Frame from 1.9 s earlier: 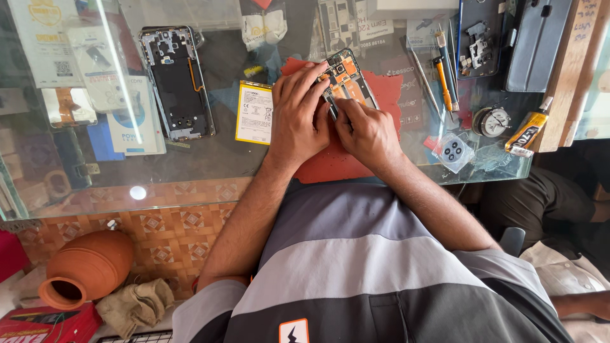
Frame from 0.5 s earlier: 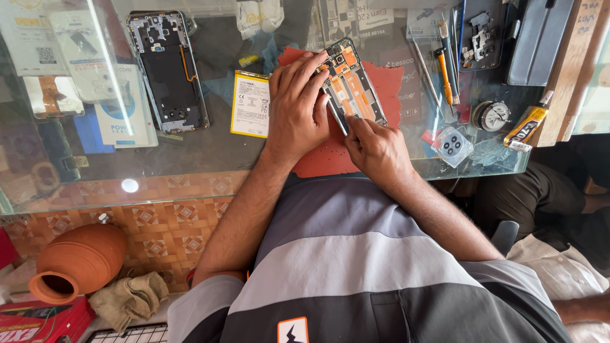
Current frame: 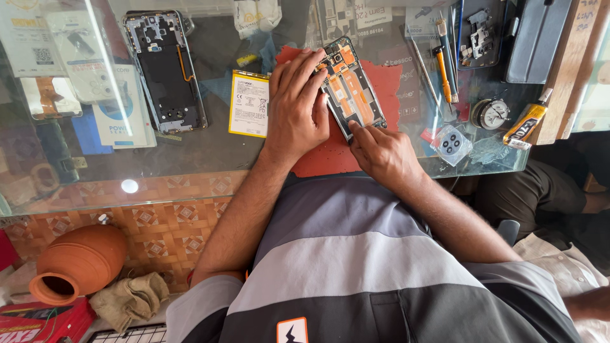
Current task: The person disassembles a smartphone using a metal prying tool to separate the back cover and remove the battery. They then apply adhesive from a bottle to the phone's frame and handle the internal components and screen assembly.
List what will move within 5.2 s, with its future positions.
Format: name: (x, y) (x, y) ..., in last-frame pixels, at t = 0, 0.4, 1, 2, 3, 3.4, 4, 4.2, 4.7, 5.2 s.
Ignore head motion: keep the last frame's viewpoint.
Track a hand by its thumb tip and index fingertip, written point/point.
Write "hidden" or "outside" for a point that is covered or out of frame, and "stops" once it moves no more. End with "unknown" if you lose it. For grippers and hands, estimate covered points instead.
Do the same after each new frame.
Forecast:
small thin metal pry tool: hidden hidden hidden hidden (366, 116) (362, 116) (361, 115) (362, 114) (362, 115) (355, 109)
left hand: (323, 96)/(324, 72) (331, 98)/(324, 71) (331, 98)/(324, 71) (336, 97)/(325, 73) (334, 97)/(327, 78) (332, 100)/(329, 85) (337, 97)/(334, 92) (334, 99)/(335, 87) (332, 98)/(329, 92) (323, 92)/(324, 87)
right hand: (355, 139)/(351, 123) (368, 135)/(363, 122) (375, 123)/(372, 121) (362, 131)/(362, 124) (375, 120)/(369, 118) (372, 119)/(366, 118) (371, 118)/(364, 116) (372, 117)/(365, 116) (371, 118)/(364, 117) (347, 113)/(347, 108)

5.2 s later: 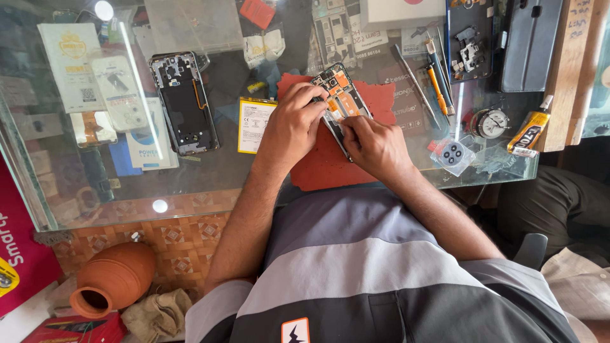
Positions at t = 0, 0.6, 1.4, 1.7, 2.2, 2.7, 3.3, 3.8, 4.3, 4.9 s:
left hand: (323, 112)/(324, 107) (325, 115)/(323, 114) (326, 111)/(324, 114) (334, 112)/(330, 103) (335, 119)/(334, 116) (336, 126)/(335, 125) (337, 122)/(333, 125) (338, 113)/(335, 114) stops
right hand: (348, 130)/(348, 125) (355, 123)/(357, 118) (346, 126)/(347, 121) (366, 132)/(371, 130) (372, 128)/(374, 126) (375, 126)/(375, 123) (374, 126)/(375, 125) (354, 139)/(355, 135) (350, 143)/(350, 139) (344, 150)/(346, 144)

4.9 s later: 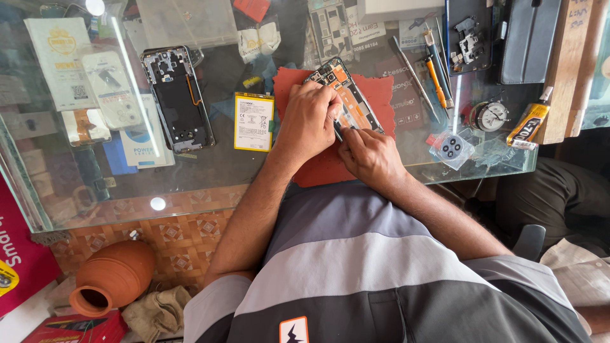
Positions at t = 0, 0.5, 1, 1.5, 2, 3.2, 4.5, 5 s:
left hand: (334, 105)/(332, 108) (333, 105)/(332, 107) (336, 105)/(332, 108) (342, 120)/(340, 110) (339, 116)/(339, 116) (344, 116)/(339, 122) (343, 124)/(336, 131) (346, 125)/(338, 132)
right hand: (344, 145)/(345, 138) (347, 147)/(347, 139) (351, 154)/(352, 141) (372, 125)/(377, 120) (360, 128)/(365, 126) (362, 127)/(368, 126) stops

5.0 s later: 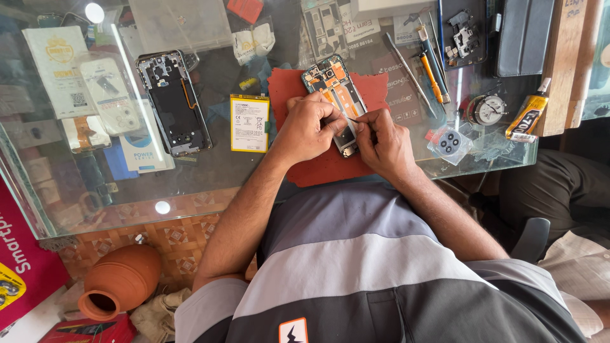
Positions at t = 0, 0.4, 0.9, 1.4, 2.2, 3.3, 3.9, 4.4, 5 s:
small thin metal pry tool: (353, 119) (358, 114) (366, 88) (358, 117) (356, 115) stops
left hand: (343, 124)/(334, 131) (341, 120)/(334, 118) (341, 114)/(330, 103) (351, 115)/(339, 113) stops
right hand: (362, 125)/(367, 120) (367, 120)/(370, 118) (375, 94)/(376, 90) (365, 123)/(369, 121) (363, 122)/(365, 121) stops

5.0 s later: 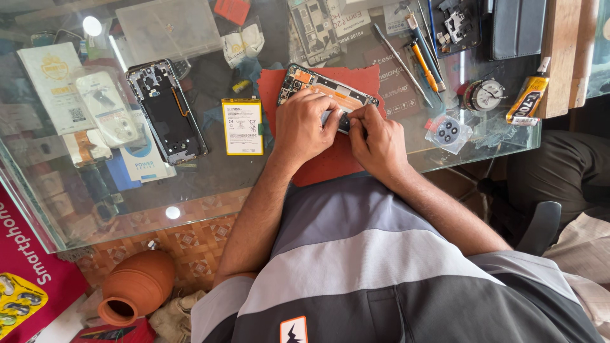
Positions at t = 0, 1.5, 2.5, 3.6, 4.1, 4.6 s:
small thin metal pry tool: (346, 113) (346, 118) (345, 126) (392, 88) (434, 102) (434, 102)
clear plastic film strip: hidden hidden (334, 112) (334, 116) (351, 122) (360, 125)
left hand: (339, 110)/(332, 113) (340, 110)/(332, 113) (336, 106)/(331, 106) (316, 111)/(342, 110) (343, 124)/(355, 101) (342, 127)/(354, 123)
right hand: (354, 121)/(356, 119) (354, 126)/(355, 123) (354, 129)/(353, 127) (406, 99)/(401, 89) (377, 129)/(377, 110) (380, 119)/(374, 111)

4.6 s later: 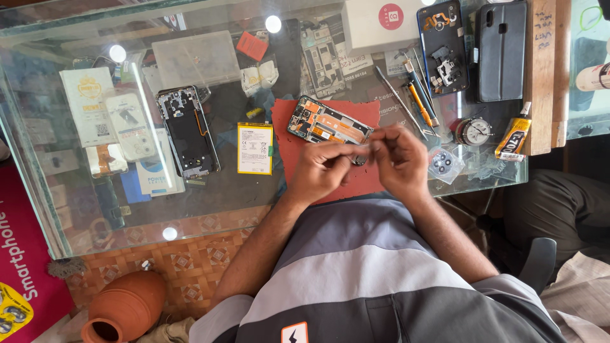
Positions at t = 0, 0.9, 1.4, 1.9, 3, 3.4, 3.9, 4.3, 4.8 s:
opened smartphone with orange flex cables: (331, 129) (334, 130) (333, 130) (331, 126) (338, 139) (338, 140) (335, 136) (334, 134) (325, 124)
left hand: (346, 151)/(357, 148) (314, 125)/(294, 102) (312, 123)/(293, 104) (311, 121)/(297, 98) (328, 126)/(329, 111) (328, 127)/(330, 114) (326, 125)/(327, 109) (321, 121)/(324, 110) (299, 115)/(302, 111)
right hand: (380, 145)/(375, 138) (437, 139)/(435, 133) (434, 160)/(435, 136) (436, 165)/(454, 138) (340, 141)/(348, 126) (347, 148)/(339, 132) (351, 139)/(342, 125) (351, 149)/(346, 141) (368, 161)/(372, 146)

